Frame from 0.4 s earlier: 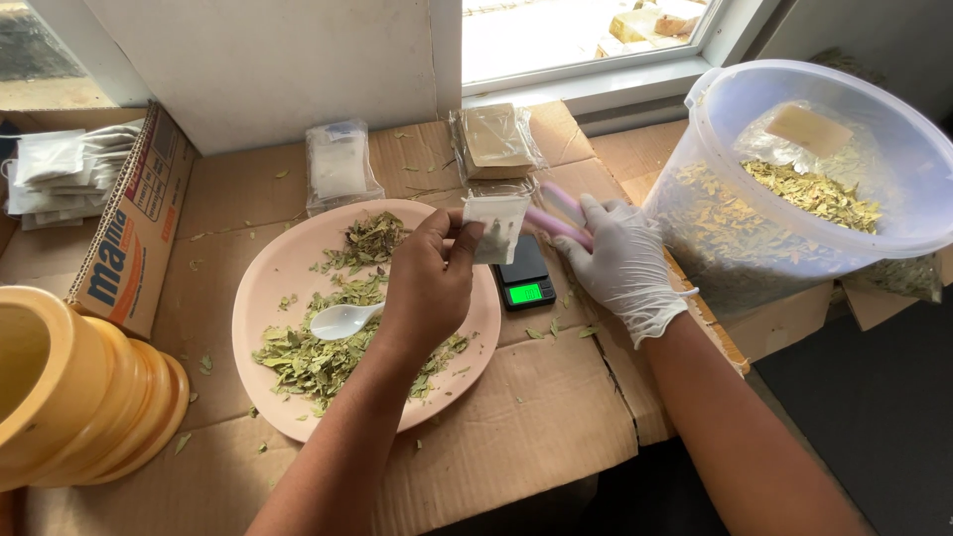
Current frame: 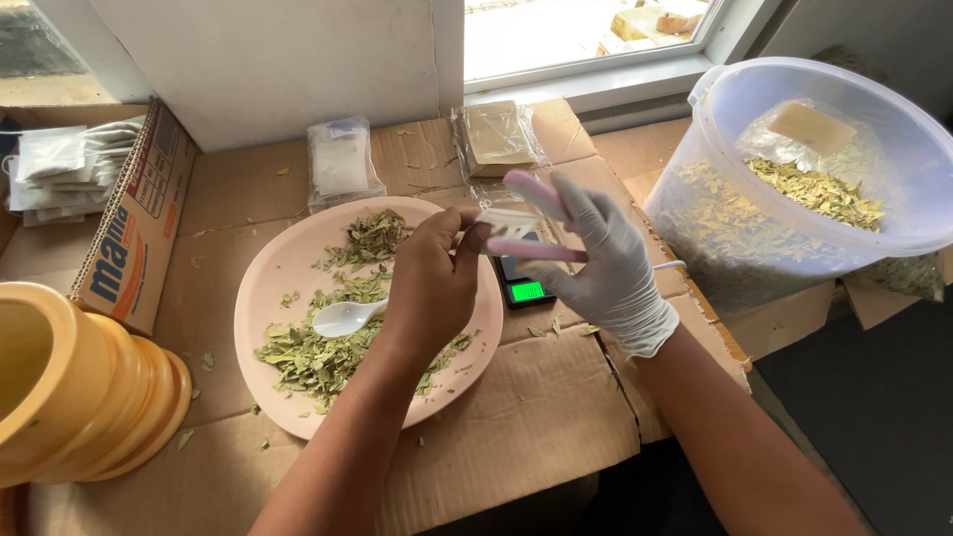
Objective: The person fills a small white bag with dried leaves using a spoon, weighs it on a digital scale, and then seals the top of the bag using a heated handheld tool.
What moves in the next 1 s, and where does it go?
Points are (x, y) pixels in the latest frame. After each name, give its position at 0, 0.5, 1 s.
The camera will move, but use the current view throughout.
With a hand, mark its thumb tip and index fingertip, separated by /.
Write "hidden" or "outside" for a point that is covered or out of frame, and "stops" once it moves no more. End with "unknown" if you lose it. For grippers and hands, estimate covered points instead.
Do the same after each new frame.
small white tea bag: (506, 229) (498, 255) (499, 256)
pink handheld heat sealer: (542, 223) (526, 235) (527, 236)
right hand: (515, 264)/(559, 173) (516, 258)/(533, 209) (520, 259)/(531, 211)

